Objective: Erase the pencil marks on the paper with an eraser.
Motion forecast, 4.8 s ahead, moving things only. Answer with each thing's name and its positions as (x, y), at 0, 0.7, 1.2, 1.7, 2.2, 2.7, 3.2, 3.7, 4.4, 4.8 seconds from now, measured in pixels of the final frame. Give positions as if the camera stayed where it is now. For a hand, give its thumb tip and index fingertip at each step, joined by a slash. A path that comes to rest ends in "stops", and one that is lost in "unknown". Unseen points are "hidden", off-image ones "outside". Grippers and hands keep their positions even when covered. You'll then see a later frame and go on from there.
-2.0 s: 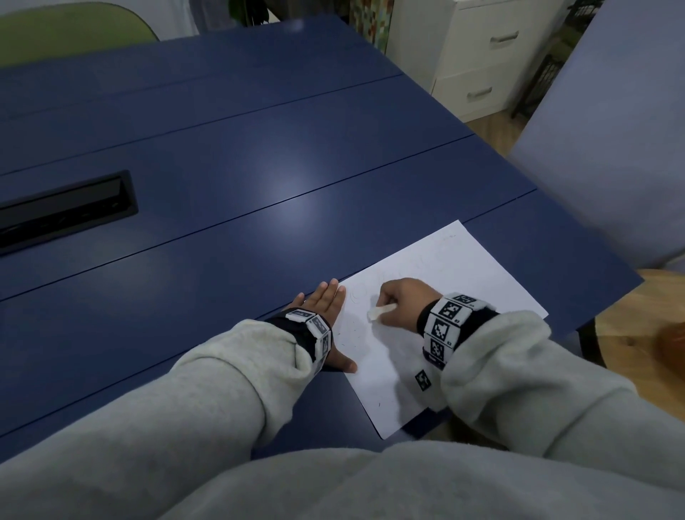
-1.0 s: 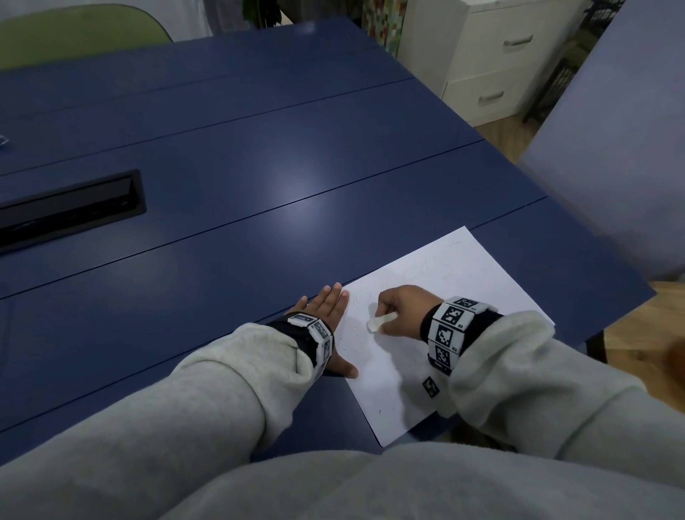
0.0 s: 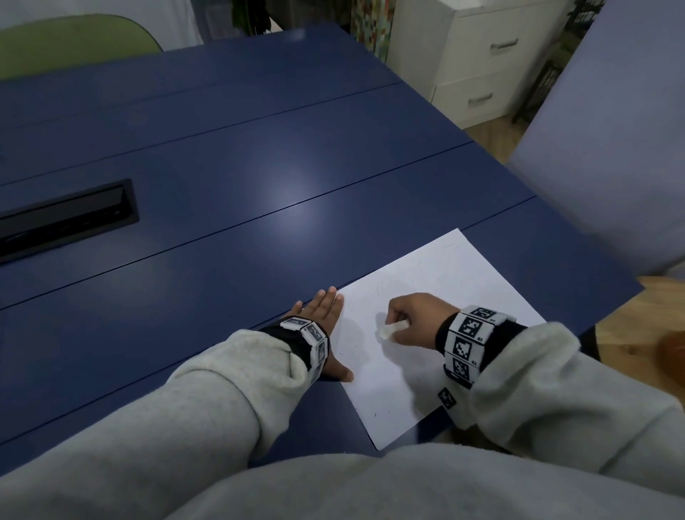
small white eraser: (392, 329) (386, 302) (383, 301) (375, 326) (379, 304) (382, 310) (387, 315) (391, 300) (382, 312) (388, 302)
left hand: (353, 373)/(339, 292) (368, 367)/(356, 287) stops
right hand: (390, 332)/(392, 330) (381, 303)/(383, 298) (380, 304)/(381, 301) (368, 329)/(376, 327) (377, 308)/(378, 303) (379, 313)/(381, 311) (383, 317)/(386, 315) (387, 302)/(391, 298) (375, 314)/(382, 312) (377, 306)/(389, 304)

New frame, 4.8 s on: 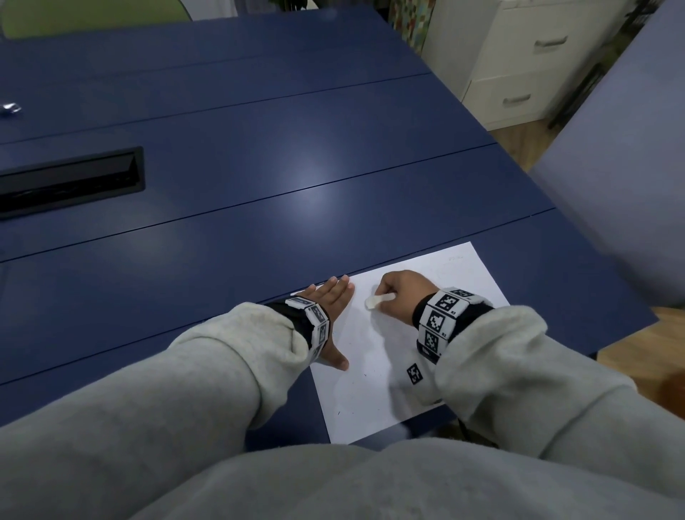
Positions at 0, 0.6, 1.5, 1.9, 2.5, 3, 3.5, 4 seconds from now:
small white eraser: (379, 300) (384, 302) (366, 338) (373, 337) (373, 338) (368, 344) (371, 331) (375, 344)
right hand: (368, 302)/(379, 302) (373, 303)/(385, 304) (359, 340)/(364, 339) (366, 339)/(371, 337) (367, 339)/(371, 338) (362, 343)/(367, 342) (366, 331)/(368, 330) (373, 346)/(374, 347)

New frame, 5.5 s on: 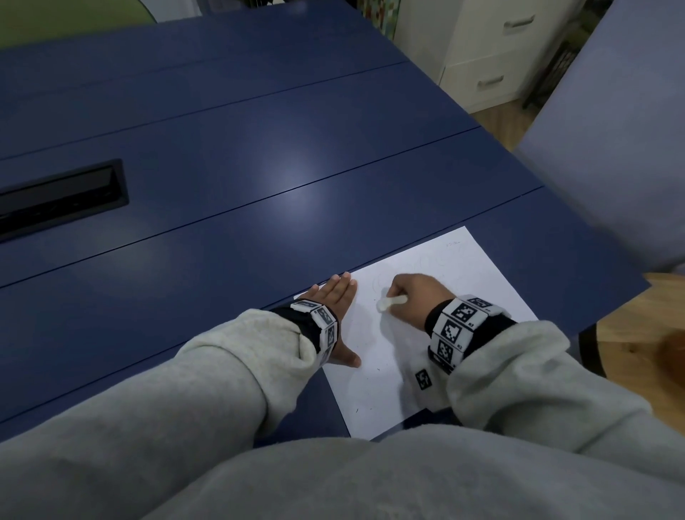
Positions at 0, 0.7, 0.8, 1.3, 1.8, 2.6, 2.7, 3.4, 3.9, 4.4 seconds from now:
small white eraser: (391, 302) (393, 307) (391, 314) (392, 316) (425, 306) (429, 294) (423, 291) (405, 280) (406, 294) (415, 283)
left hand: (362, 357)/(353, 277) (362, 357)/(353, 276) (362, 357)/(353, 276) (362, 358)/(352, 276) (362, 358)/(352, 276) (388, 343)/(370, 270) (390, 345)/(369, 272) (394, 353)/(369, 275) stops
right hand: (386, 304)/(391, 303) (388, 307)/(393, 307) (385, 315)/(392, 316) (389, 315)/(393, 316) (421, 311)/(424, 309) (426, 300)/(430, 293) (421, 296)/(428, 292) (400, 277)/(404, 278) (396, 296)/(409, 292) (405, 285)/(417, 283)

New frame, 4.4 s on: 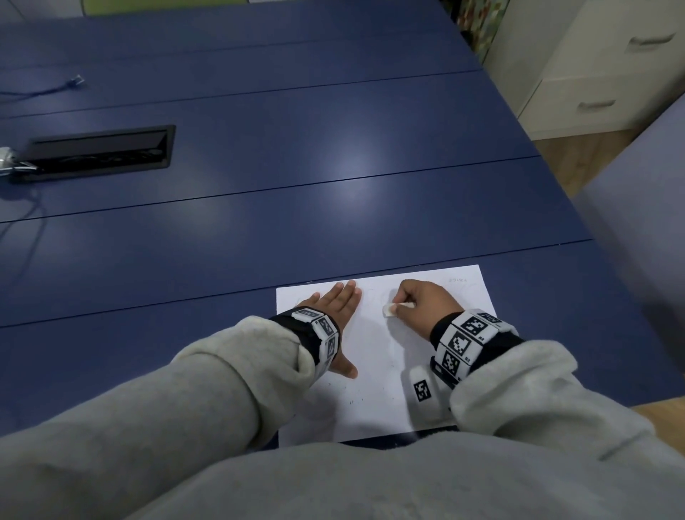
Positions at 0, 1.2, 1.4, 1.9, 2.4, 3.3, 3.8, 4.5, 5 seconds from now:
small white eraser: (396, 308) (382, 340) (387, 316) (381, 337) (396, 330) (397, 322) (390, 332) (383, 326) (402, 304)
right hand: (387, 307)/(397, 309) (372, 339)/(384, 340) (380, 312)/(388, 314) (372, 336)/(382, 337) (386, 330)/(395, 331) (390, 317)/(398, 320) (381, 333)/(392, 333) (373, 328)/(382, 326) (395, 302)/(406, 304)

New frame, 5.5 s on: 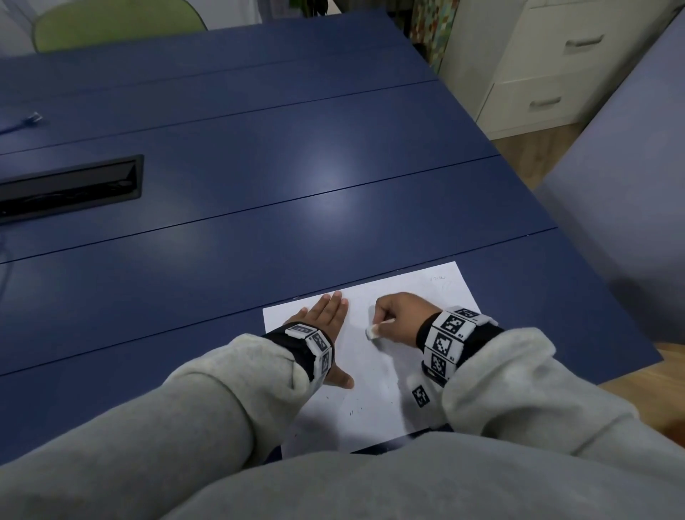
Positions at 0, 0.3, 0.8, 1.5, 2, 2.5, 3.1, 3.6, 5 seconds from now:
small white eraser: (378, 328) (392, 327) (391, 341) (424, 320) (398, 324) (389, 342) (398, 329) (400, 351) (407, 333)
left hand: (353, 378)/(344, 295) (354, 378)/(344, 296) (353, 379)/(344, 296) (374, 364)/(370, 287) (385, 371)/(379, 293) stops
right hand: (370, 329)/(380, 328) (384, 326)/(394, 327) (382, 343)/(392, 341) (411, 320)/(419, 322) (392, 319)/(396, 319) (381, 340)/(387, 341) (389, 329)/(395, 334) (400, 353)/(402, 358) (398, 332)/(403, 337)

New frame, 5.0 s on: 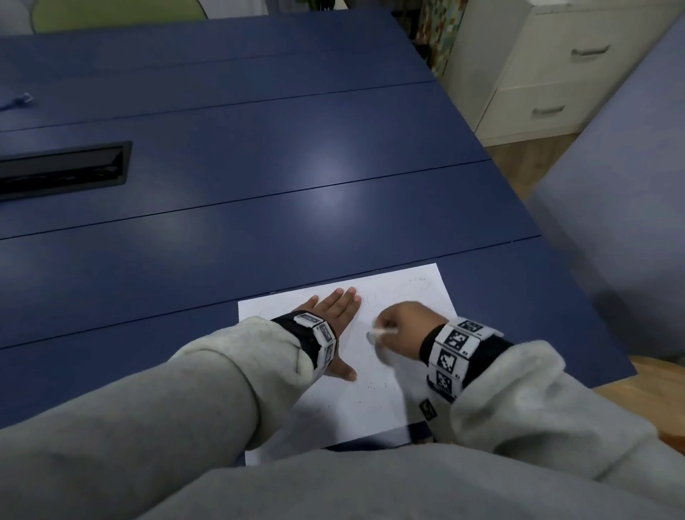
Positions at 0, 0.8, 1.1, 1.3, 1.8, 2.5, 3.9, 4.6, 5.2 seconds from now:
small white eraser: (380, 333) (390, 331) (385, 333) (389, 316) (415, 316) (417, 317) (376, 315) (347, 329) (412, 311)
left hand: (357, 373)/(357, 293) (356, 373)/(357, 294) (356, 373)/(357, 294) (356, 373)/(357, 294) (356, 372)/(357, 293) (357, 359)/(347, 281) (354, 362)/(347, 284) stops
right hand: (371, 332)/(377, 337) (384, 329)/(388, 336) (378, 330)/(386, 338) (382, 313)/(383, 317) (408, 315)/(410, 324) (410, 315)/(417, 311) (370, 312)/(375, 315) (341, 328)/(349, 329) (402, 309)/(408, 310)

